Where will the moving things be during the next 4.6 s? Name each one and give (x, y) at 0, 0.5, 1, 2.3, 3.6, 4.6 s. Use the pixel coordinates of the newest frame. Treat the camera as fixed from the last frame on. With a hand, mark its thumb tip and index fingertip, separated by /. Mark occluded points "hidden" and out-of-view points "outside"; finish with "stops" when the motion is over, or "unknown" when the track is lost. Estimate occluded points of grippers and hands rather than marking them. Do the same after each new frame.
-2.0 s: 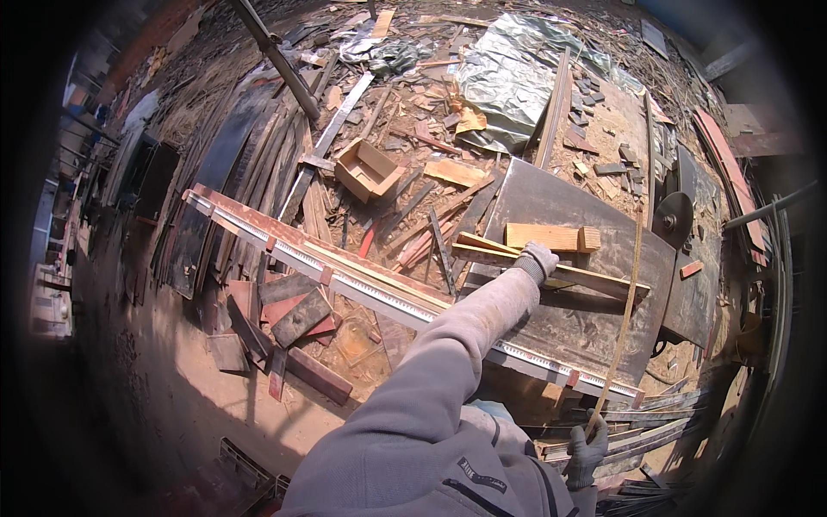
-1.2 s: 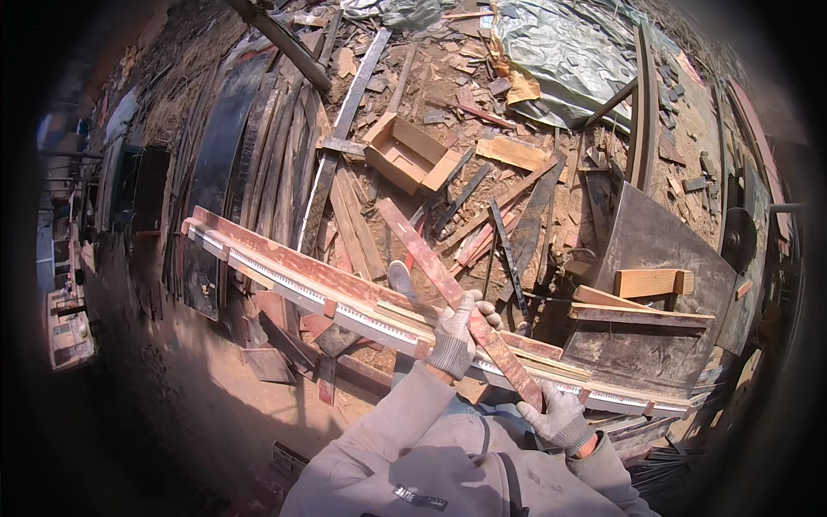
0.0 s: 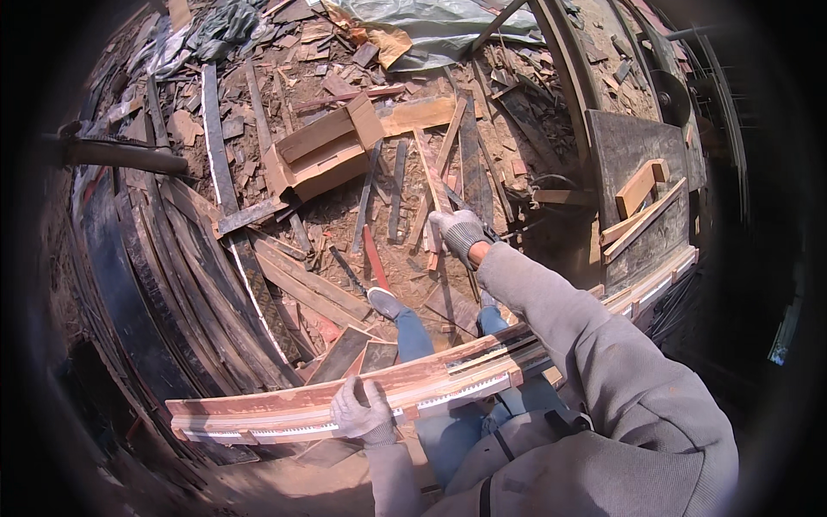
reddish wooden slat: (439, 196) (412, 214) (418, 156) stops
cardboard box: (324, 151) (273, 93) stops
thin pale wooden strip: hidden hidden hidden (452, 168) (698, 263) (653, 237)
left hand: (370, 382)/(353, 379) (375, 374)/(362, 371) (378, 373)/(364, 368) (414, 370)/(375, 364) (682, 324)/(693, 300) (657, 291)/(657, 275)
right hand: (426, 214)/(435, 228) (435, 238)/(443, 241) (514, 221)/(518, 222) (503, 246)/(496, 272) (716, 278)/(717, 271) (690, 265)/(690, 247)

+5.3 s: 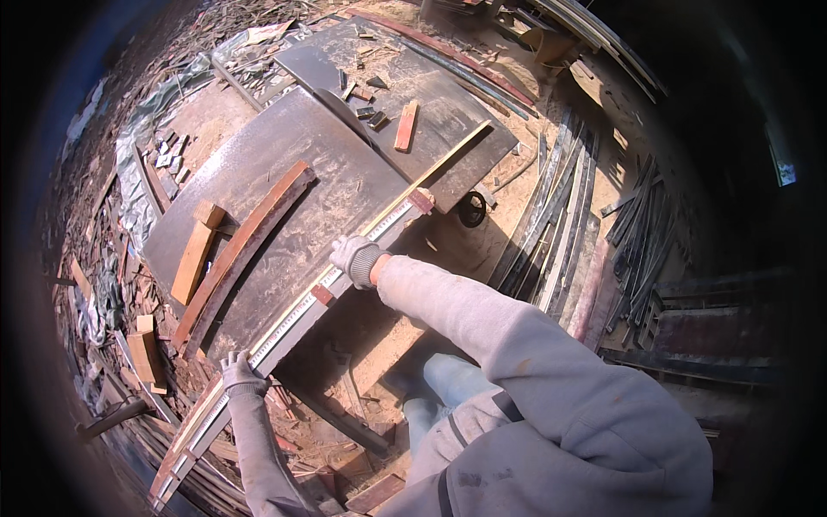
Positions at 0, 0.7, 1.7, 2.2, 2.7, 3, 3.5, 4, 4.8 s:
sliding saw table with ruler fence: (284, 226) (250, 184) (322, 301) (329, 327) (338, 329) stops
thin pale wooden strip: (375, 225) (292, 199) (235, 392) (259, 426) stops
bundle of short red-faced plywood strips: (239, 252) (239, 252) (239, 252) (332, 364) (387, 382) (385, 376) (398, 352) (394, 365) (453, 284)
pair of dark plywood strips: (297, 471) (297, 471) (297, 471) (297, 471) (313, 463) (310, 461) (300, 454) (294, 453) (302, 457)
left hand: (253, 373)/(248, 355) (212, 320)/(206, 303) (337, 455)/(323, 440) (349, 473)/(308, 454) (303, 493)/(287, 485) (301, 487)/(287, 481) (291, 473)/(282, 468) (284, 470)/(277, 467) (303, 479)/(286, 469)
right hand: (356, 273)/(344, 261) (306, 213)/(295, 198) (286, 403)/(240, 399) (382, 356)/(362, 332) (460, 355)/(444, 338) (457, 343)/(442, 324) (456, 322)/(436, 305) (456, 286)/(459, 270) (581, 193)/(578, 179)

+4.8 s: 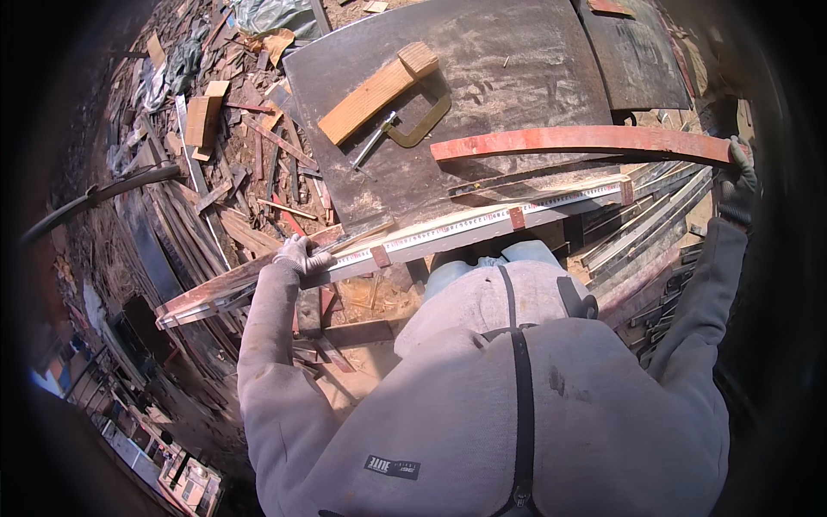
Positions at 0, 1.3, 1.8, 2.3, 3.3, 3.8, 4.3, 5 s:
bundle of short red-faced plywood strips: (588, 142) hidden (453, 307) (422, 387) (431, 333) (410, 372) (466, 406) (653, 159)
pair of dark plywood strips: (329, 248) (232, 443) (379, 467) (427, 398) (414, 339) (406, 388) (462, 421) (476, 247)
black speckled strip: (317, 200) (317, 200) (317, 200) (317, 200) (363, 236) (366, 416) (464, 419) (608, 16)
left hand: (331, 261)/(313, 247) (221, 417)/(219, 418) (353, 465)/(351, 461) (407, 390)/(412, 370) (416, 334)/(420, 323) (385, 365)/(398, 352) (418, 388)/(421, 371) (609, 336)/(604, 311)

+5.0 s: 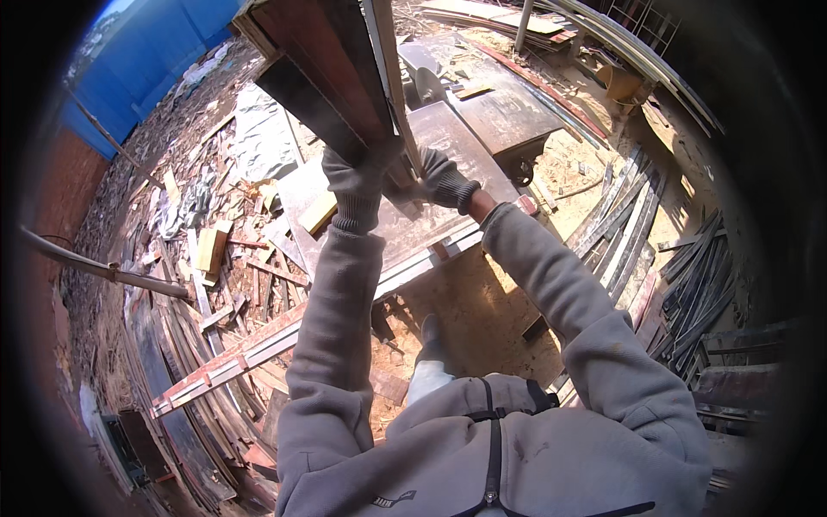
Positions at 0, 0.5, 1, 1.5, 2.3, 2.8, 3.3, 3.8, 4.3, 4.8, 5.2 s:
bundle of short red-faced plywood strips: (349, 90) (381, 102) (445, 118) (446, 120) (708, 280) (748, 336) (718, 328) (703, 300) (688, 278) (725, 246) (746, 247)
pair of dark plywood strips: (317, 116) (358, 108) (426, 136) (429, 140) (700, 283) (741, 337) hidden hidden hidden hidden hidden
black speckled strip: (392, 84) (401, 113) (456, 124) (464, 136) (667, 238) (734, 297) hidden hidden hidden hidden hidden
bundle of long dark plywood strips: hidden hidden hidden hidden (693, 455) (693, 455) (706, 464) (701, 469) (721, 375) (739, 334) (760, 307)
left hand: (397, 155)/(377, 139) (415, 154)/(410, 150) (471, 159)/(464, 149) (463, 168)/(461, 154) (695, 334)/(698, 324) (723, 371)/(727, 360) (701, 362)/(701, 347) (707, 346)/(706, 330) (684, 292)/(680, 285) (725, 253)/(721, 248) (747, 256)/(744, 251)
right hand: (399, 204)/(400, 180) (403, 196)/(413, 168) (441, 191)/(451, 152) (429, 179)/(437, 143) (655, 357)/(670, 351) (694, 430)/(695, 443) (710, 452)/(700, 480) (713, 455)/(710, 462) (733, 374)/(733, 381) (752, 326)/(748, 335) (768, 300)/(766, 309)

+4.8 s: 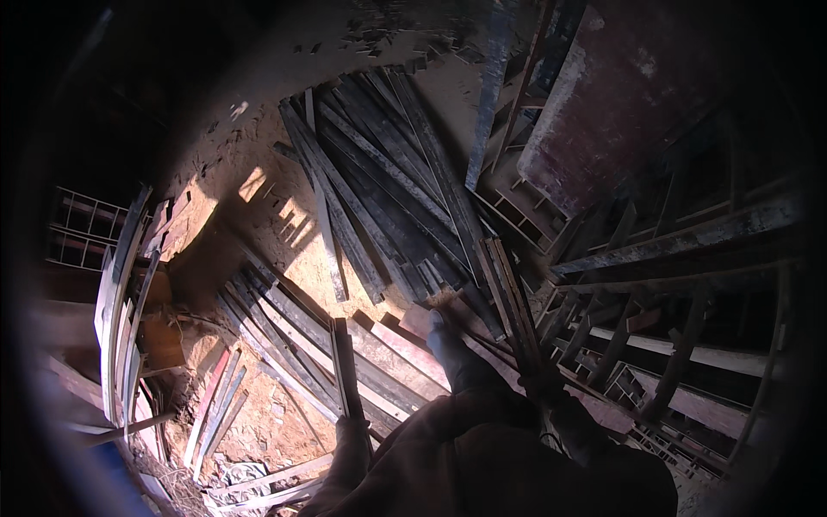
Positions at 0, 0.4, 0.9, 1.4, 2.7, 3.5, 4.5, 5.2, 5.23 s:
bundle of short red-faced plywood strips: (345, 375) (323, 229) (337, 34) outside outside outside outside stops
bundle of long dark plywood strips: (517, 330) (455, 149) (455, 32) outside outside outside outside stops
left hand: (368, 424)/(359, 422) (347, 269)/(338, 272) (336, 68)/(331, 70) (376, 2)/(371, 5) outside outside outside stops
right hand: (516, 378)/(529, 358) (448, 157)/(467, 151) (430, 12)/(445, 15) outside outside outside outside stops

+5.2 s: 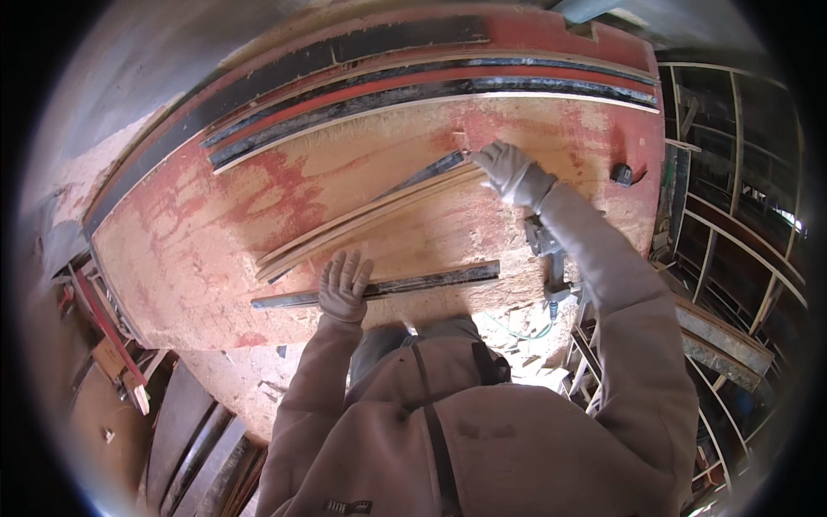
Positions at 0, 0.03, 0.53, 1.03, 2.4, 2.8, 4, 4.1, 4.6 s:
bundle of short red-faced plywood strips: (375, 213) (375, 213) (517, 146) (558, 135) (528, 204) (528, 204) hidden hidden hidden
pair of dark plywood strips: (377, 287) (375, 289) (354, 235) (283, 194) (281, 247) (281, 247) hidden hidden hidden
black speckled strip: (407, 185) (407, 185) (367, 222) (292, 183) hidden hidden hidden hidden hidden
left hand: (357, 278)/(367, 258) (357, 282)/(367, 261) (344, 245)/(342, 223) (273, 200)/(275, 181) (345, 368)/(343, 361) (426, 448)/(429, 445) (463, 485)/(468, 481) (458, 484)/(461, 479) (488, 493)/(490, 490)
right hand: (490, 184)/(475, 158) (494, 180)/(478, 155) (607, 149)/(607, 132) (646, 133)/(645, 127) (461, 284)/(479, 285) (348, 378)/(350, 367) (376, 491)/(376, 488) (388, 497)/(389, 496) (442, 509)/(443, 507)

